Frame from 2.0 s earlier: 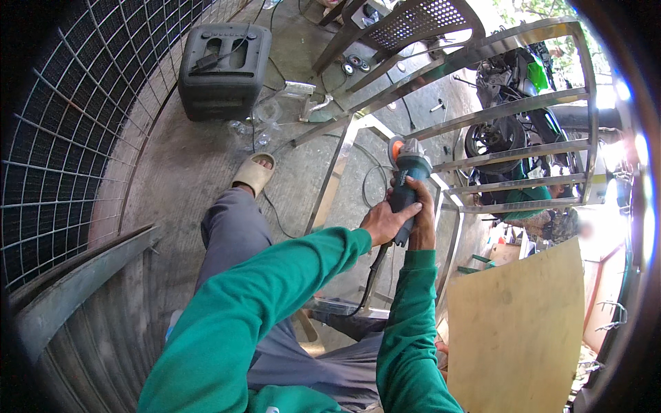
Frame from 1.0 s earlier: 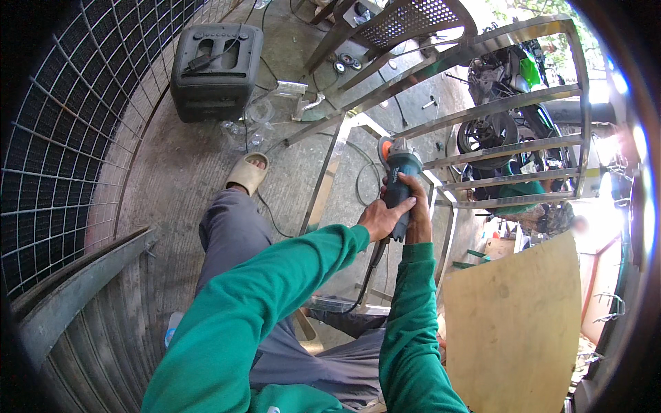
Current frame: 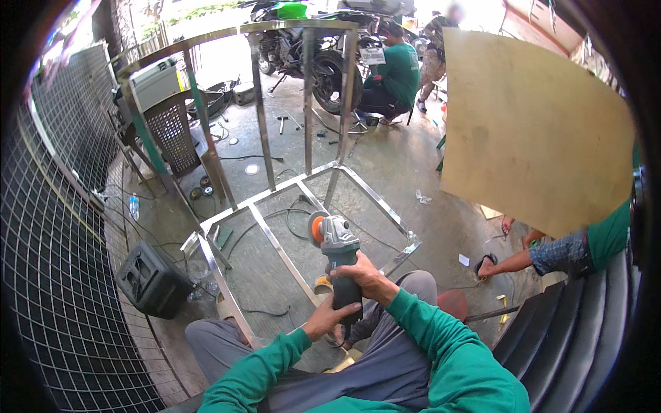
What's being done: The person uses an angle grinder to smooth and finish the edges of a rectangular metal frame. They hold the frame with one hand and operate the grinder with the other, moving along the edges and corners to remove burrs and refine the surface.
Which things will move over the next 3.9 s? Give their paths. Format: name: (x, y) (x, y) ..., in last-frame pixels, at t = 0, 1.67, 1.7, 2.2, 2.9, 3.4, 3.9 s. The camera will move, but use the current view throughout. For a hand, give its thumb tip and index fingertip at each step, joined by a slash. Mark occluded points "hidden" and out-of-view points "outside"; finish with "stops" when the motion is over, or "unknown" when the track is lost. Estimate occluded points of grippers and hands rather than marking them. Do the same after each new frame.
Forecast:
teal angle grinder: (342, 260) (391, 236) (390, 236) (398, 234) (398, 237) (403, 236) (405, 236)
stainless steel chair frame: (281, 198) (271, 197) (271, 197) (270, 193) (259, 178) (266, 176) (270, 177)
left hand: (358, 305)/(351, 293) (304, 326)/(294, 321) (303, 326)/(294, 321) (293, 316)/(288, 311) (265, 257)/(257, 252) (253, 243)/(244, 240) (251, 242)/(242, 239)
right hand: (332, 272)/(331, 259) (387, 235)/(380, 229) (388, 235)/(380, 229) (397, 234)/(387, 229) (399, 230)/(390, 226) (407, 230)/(393, 225) (411, 227)/(399, 222)

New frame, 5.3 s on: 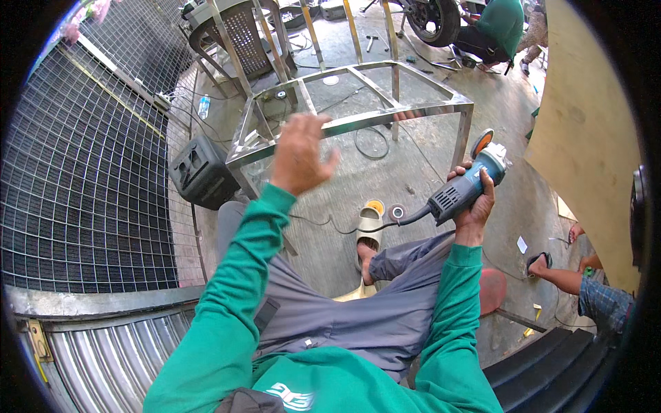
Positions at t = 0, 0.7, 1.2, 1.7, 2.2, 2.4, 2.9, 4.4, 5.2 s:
teal angle grinder: (470, 184) (462, 182) (454, 181) (445, 183) (439, 178) (434, 179) (428, 173) (441, 159) (442, 157)
left hand: (327, 146)/(318, 115) (424, 233)/(429, 214) (421, 232)/(429, 217) (413, 233)/(420, 217) (429, 229)/(418, 205) (422, 233)/(417, 215) (318, 139)/(313, 117) (328, 131)/(301, 140) (329, 131)/(302, 141)
right hand: (484, 171)/(471, 161) (471, 174)/(462, 160) (458, 173)/(451, 159) (445, 172)/(440, 166) (433, 170)/(433, 169) (424, 173)/(426, 172) (411, 171)/(425, 167) (426, 157)/(446, 150) (426, 157)/(440, 150)

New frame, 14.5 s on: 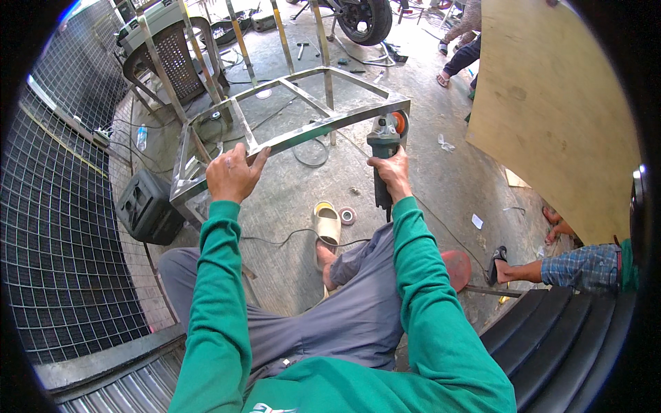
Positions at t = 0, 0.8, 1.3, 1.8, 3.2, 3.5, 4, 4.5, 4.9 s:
teal angle grinder: (384, 154) (382, 155) (382, 153) (385, 155) (374, 183) (366, 180) (359, 168) (368, 158) (374, 151)
stainless steel chair frame: (263, 101) (264, 102) (265, 101) (264, 100) (279, 98) (286, 100) (289, 92) (278, 90) (281, 88)
left hand: (268, 150)/(242, 163) (268, 150)/(243, 163) (269, 151)/(242, 164) (268, 151)/(243, 164) (263, 150)/(237, 163) (257, 149)/(230, 161) (250, 147)/(225, 156) (204, 153)/(226, 131) (204, 151)/(225, 132)
right hand: (370, 160)/(385, 148) (369, 163)/(382, 151) (368, 159)/(381, 148) (370, 160)/(384, 149) (368, 175)/(368, 173) (362, 169)/(359, 169) (367, 150)/(359, 151) (385, 143)/(369, 139) (391, 140)/(375, 133)

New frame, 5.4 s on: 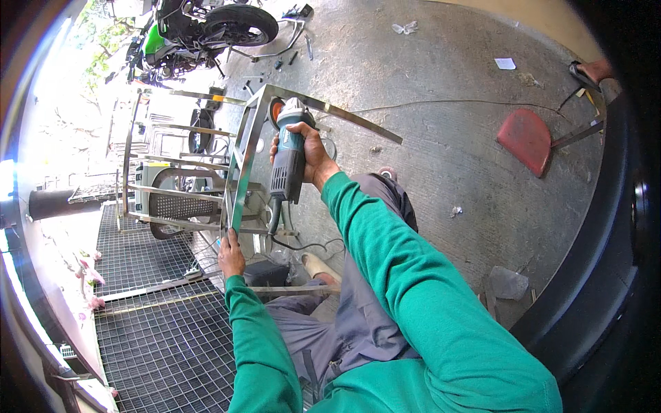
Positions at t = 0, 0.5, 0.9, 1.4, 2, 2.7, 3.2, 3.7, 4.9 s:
teal angle grinder: (290, 147) (290, 146) (292, 146) (311, 147) (308, 123) (309, 124) (309, 125) (308, 122) (311, 119)
stainless steel chair frame: (227, 164) (227, 163) (226, 163) (231, 175) (219, 189) (217, 189) (217, 190) stops
left hand: (232, 244)/(229, 225) (233, 246)/(227, 225) (232, 243)/(230, 225) (240, 233)/(237, 238) (243, 227)/(241, 243) stops
right hand: (290, 127)/(277, 136) (290, 127)/(277, 135) (287, 130)/(277, 137) (297, 160)/(314, 140) (302, 144)/(318, 117) (307, 144)/(320, 118) (307, 146)/(321, 119) (308, 143)/(321, 118) (314, 139)/(322, 114)

